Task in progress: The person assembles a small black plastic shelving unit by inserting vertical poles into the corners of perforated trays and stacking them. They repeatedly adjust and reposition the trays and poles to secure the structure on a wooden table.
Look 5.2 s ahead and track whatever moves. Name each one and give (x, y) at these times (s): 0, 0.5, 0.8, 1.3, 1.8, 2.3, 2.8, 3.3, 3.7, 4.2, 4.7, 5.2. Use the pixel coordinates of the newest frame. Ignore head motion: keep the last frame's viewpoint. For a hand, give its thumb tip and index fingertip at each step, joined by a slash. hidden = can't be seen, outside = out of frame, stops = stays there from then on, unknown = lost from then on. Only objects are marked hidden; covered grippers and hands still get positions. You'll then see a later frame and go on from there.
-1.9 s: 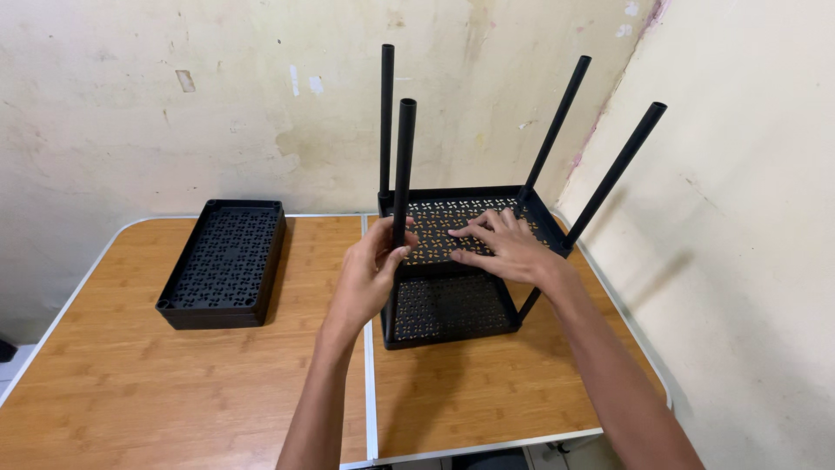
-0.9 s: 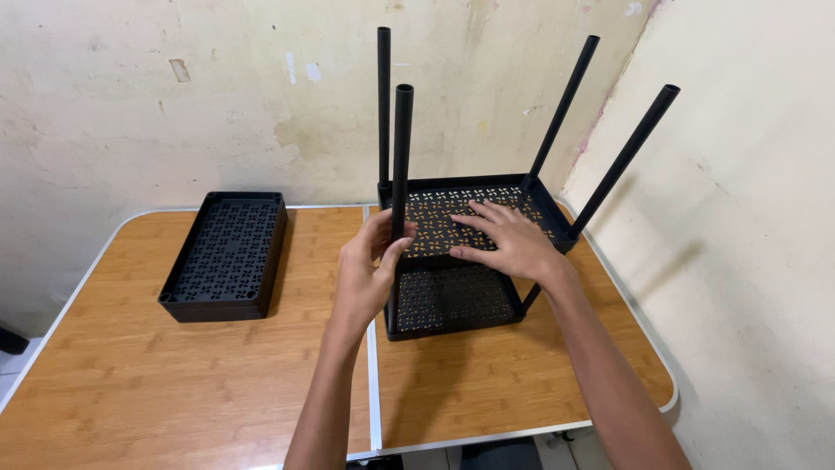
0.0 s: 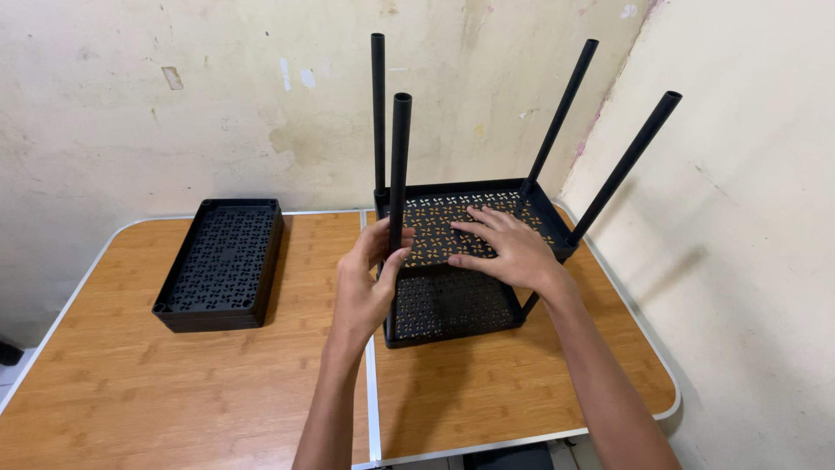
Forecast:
black plastic pole: (398, 176) (397, 175) (394, 169) (393, 172) (392, 176) (391, 173) (390, 168) (391, 168) (390, 167) (389, 172) (376, 165) (375, 165)
left hand: (403, 250)/(400, 219) (401, 248)/(402, 215) (400, 243)/(396, 215) (403, 239)/(399, 216) (398, 251)/(401, 215) (397, 244)/(395, 212) (399, 242)/(390, 216) (402, 241)/(386, 214) (400, 240)/(390, 211) (400, 239)/(401, 209) (387, 234)/(390, 202) (388, 234)/(381, 208)
right hand: (451, 270)/(458, 227) (449, 269)/(456, 226) (447, 266)/(463, 229) (446, 264)/(464, 226) (450, 281)/(460, 228) (449, 277)/(461, 228) (449, 279)/(463, 230) (448, 278)/(463, 230) (447, 278)/(462, 229) (450, 263)/(462, 227) (594, 196)/(619, 180) (593, 189)/(576, 208)

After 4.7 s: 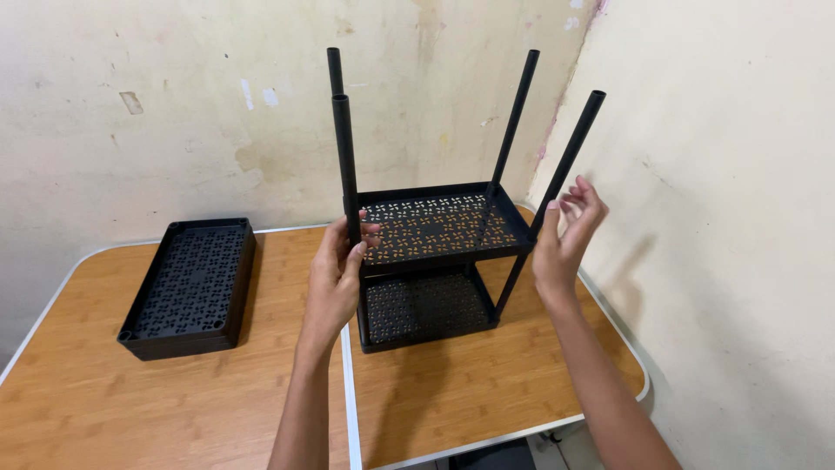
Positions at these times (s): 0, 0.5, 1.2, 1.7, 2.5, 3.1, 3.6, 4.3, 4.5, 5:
right hand: (554, 198)/(576, 183) (555, 192)/(542, 211) (552, 191)/(538, 211) (550, 186)/(536, 201) (454, 238)/(462, 223) (460, 230)/(460, 219) stops

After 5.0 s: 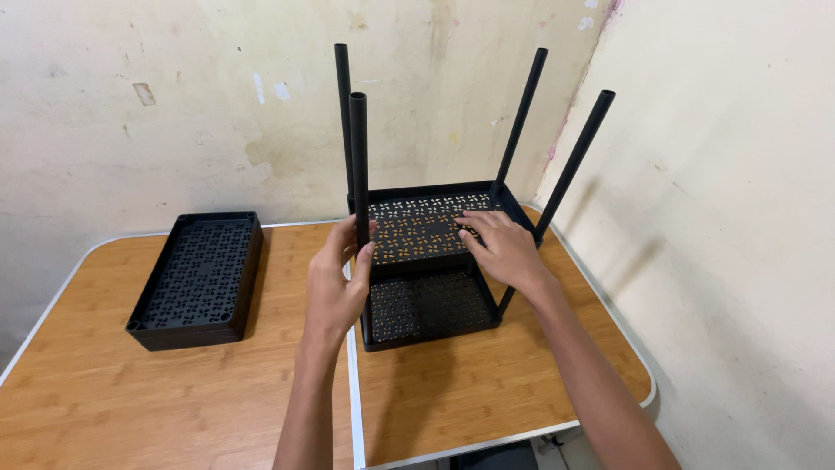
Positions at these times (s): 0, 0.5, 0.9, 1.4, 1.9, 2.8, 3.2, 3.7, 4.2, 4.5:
right hand: (463, 233)/(462, 221) (463, 233)/(463, 222) (463, 233)/(463, 222) (465, 234)/(464, 223) (466, 228)/(460, 219) (456, 232)/(459, 223) (456, 232)/(460, 227) (538, 209)/(573, 192) (567, 193)/(547, 219) (574, 191)/(552, 217)

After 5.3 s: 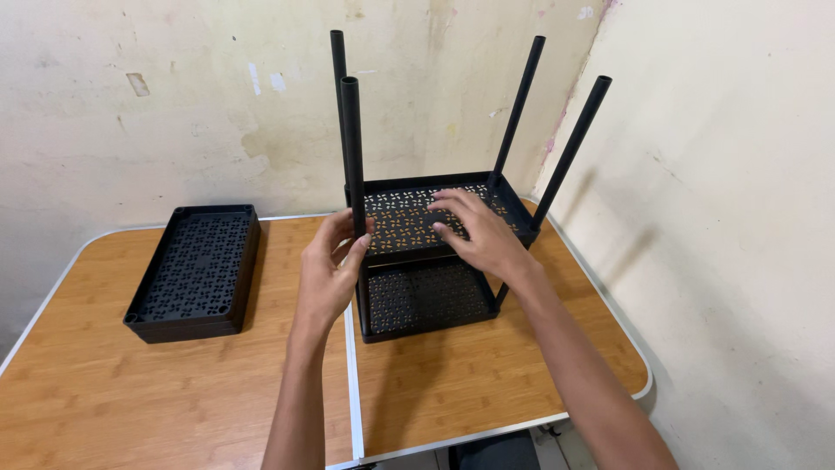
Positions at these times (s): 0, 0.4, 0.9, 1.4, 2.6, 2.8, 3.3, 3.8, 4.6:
right hand: (433, 229)/(434, 210) (421, 248)/(427, 219) (449, 264)/(425, 218) (446, 265)/(426, 219) stops

